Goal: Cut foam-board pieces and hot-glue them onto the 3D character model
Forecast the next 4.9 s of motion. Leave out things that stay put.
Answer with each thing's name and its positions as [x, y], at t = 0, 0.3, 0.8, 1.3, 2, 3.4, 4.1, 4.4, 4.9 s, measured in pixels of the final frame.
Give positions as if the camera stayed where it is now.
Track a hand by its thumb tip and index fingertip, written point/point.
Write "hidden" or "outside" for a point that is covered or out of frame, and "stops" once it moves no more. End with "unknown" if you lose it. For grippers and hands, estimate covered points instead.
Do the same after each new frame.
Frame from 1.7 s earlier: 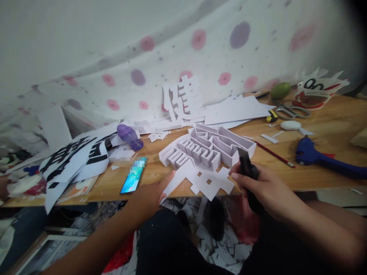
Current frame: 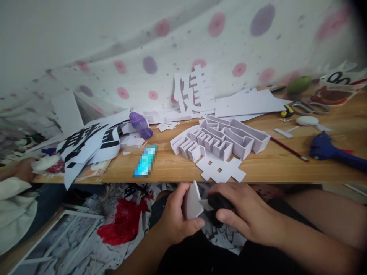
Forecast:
black utility knife: [219, 202] [219, 209] [215, 205] [214, 210] [214, 207] [217, 193] [218, 199] [215, 204] [214, 202]
long white foam-board strip: [193, 205] [197, 211] [195, 214] [195, 222] [195, 224] [196, 208] [191, 208] [196, 212] [196, 215]
left hand: [205, 222]/[198, 191] [209, 235]/[201, 200] [208, 241]/[200, 202] [209, 250]/[199, 211] [209, 255]/[200, 212] [206, 219]/[194, 191] [203, 222]/[194, 195] [209, 231]/[197, 197] [210, 233]/[197, 200]
right hand: [216, 212]/[210, 198] [215, 221]/[214, 210] [208, 215]/[212, 206] [208, 220]/[212, 211] [208, 217]/[212, 210] [204, 208]/[212, 207] [214, 201]/[209, 201] [223, 207]/[209, 201] [224, 208]/[209, 199]

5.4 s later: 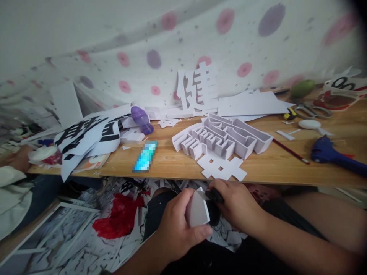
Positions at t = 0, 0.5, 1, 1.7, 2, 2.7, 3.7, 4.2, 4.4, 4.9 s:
black utility knife: [216, 196] [220, 191] [226, 190] [258, 171] [262, 168] [261, 169] [256, 168] [247, 169] [251, 186] [250, 197]
long white foam-board strip: [198, 211] [200, 209] [190, 216] [165, 182] [160, 190] [161, 191] [161, 190] [160, 191] [159, 192] [158, 193]
left hand: [213, 230]/[201, 204] [214, 224]/[201, 199] [189, 222]/[200, 206] [181, 173]/[186, 157] [182, 170]/[185, 156] [184, 170]/[187, 163] [184, 171]/[186, 164] [184, 170]/[186, 165] [184, 171]/[186, 167] [183, 171]/[186, 169]
right hand: [221, 199]/[211, 194] [204, 195]/[210, 202] [214, 193]/[215, 195] [240, 160]/[233, 160] [245, 159]/[236, 161] [244, 160]/[236, 163] [240, 162]/[232, 166] [237, 172]/[232, 159] [235, 169]/[230, 154] [236, 178]/[224, 181]

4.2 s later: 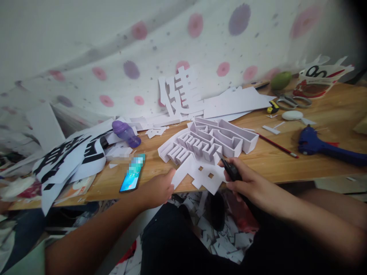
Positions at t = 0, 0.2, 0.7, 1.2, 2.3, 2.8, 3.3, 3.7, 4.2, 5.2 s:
black utility knife: [235, 176] [241, 195] [238, 213] hidden [203, 165] [201, 162] [245, 140] [284, 137] [235, 183] [227, 175]
long white foam-board strip: [148, 214] [146, 216] [145, 217] [140, 223] [136, 228] [136, 228] [139, 227] [176, 217] [182, 253] [188, 270]
left hand: [173, 185]/[175, 177] [173, 186]/[176, 180] [172, 186]/[175, 183] [175, 188]/[177, 182] [172, 189]/[181, 174] [173, 189]/[183, 170] [169, 189]/[176, 183] [179, 222]/[184, 203] [206, 242]/[205, 230] [207, 273]/[207, 243]
right hand: [225, 181]/[219, 166] [222, 178]/[217, 160] [221, 193]/[211, 195] unknown

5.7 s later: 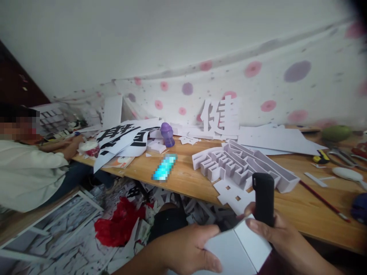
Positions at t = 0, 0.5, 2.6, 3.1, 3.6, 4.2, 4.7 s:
black utility knife: [264, 202] [251, 198] hidden hidden [277, 180] [239, 201] outside
long white foam-board strip: [227, 254] [209, 252] [143, 151] [149, 150] [142, 153] [155, 153] [155, 153]
small white foam-board piece: [254, 241] [246, 237] hidden hidden [264, 202] [234, 189] [213, 180]
left hand: [226, 272]/[224, 254] [224, 262]/[220, 251] [189, 146]/[189, 142] [191, 148]/[192, 144] [186, 146]/[187, 142] [234, 214]/[234, 210] [212, 187]/[208, 187]
right hand: [248, 219]/[246, 217] [241, 217]/[242, 222] unknown

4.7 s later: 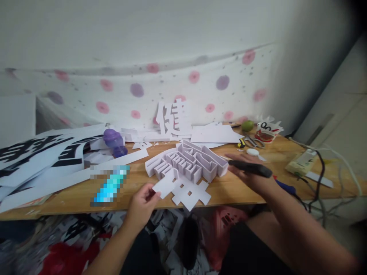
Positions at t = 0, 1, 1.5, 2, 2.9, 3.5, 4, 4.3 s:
black utility knife: [251, 168] [233, 176] stops
small white foam-board piece: [164, 186] [162, 185] [166, 191] [169, 187] [207, 225] [203, 228] [206, 229] [209, 233]
blue hot glue gun: [285, 187] [266, 176] [235, 188] [219, 191] [222, 191] [222, 192] [218, 193] [218, 193]
left hand: [162, 194]/[159, 195] [160, 188]/[157, 190] [160, 195]/[159, 194] [162, 192]/[161, 196] [193, 229]/[196, 230] [185, 233]/[187, 230] [196, 238]/[198, 236] [199, 244]/[202, 237]
right hand: [229, 168]/[224, 158] [272, 180]/[266, 170] [221, 201]/[215, 188] [211, 207]/[201, 205] [212, 206]/[205, 205] [212, 211]/[205, 208] [209, 209]/[206, 216] [208, 208]/[207, 218]

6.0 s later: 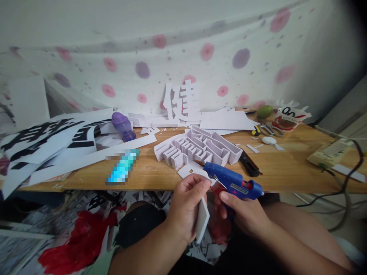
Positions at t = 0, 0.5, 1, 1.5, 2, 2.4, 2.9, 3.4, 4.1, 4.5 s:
small white foam-board piece: [202, 220] [204, 220] [198, 223] [192, 230] [182, 235] [179, 237] [174, 239] [173, 246] [171, 242] [181, 237]
blue hot glue gun: [234, 182] [232, 182] [233, 182] [229, 188] [225, 189] [227, 188] [225, 187] [229, 187] [227, 186] [223, 187]
left hand: [210, 180]/[208, 187] [209, 180]/[207, 186] [201, 180]/[204, 182] [198, 186]/[193, 192] [190, 192]/[189, 199] [189, 195]/[188, 196] [187, 197]/[185, 201] [186, 199]/[185, 210] [183, 196]/[186, 199] [189, 194]/[190, 203]
right hand: [219, 194]/[218, 202] [217, 195]/[215, 199] [219, 193]/[214, 191] [213, 198]/[210, 198] [206, 199]/[202, 196] [207, 202]/[205, 196] [207, 203]/[205, 203] [211, 204]/[209, 200] [211, 197]/[207, 193] [207, 199]/[204, 196]

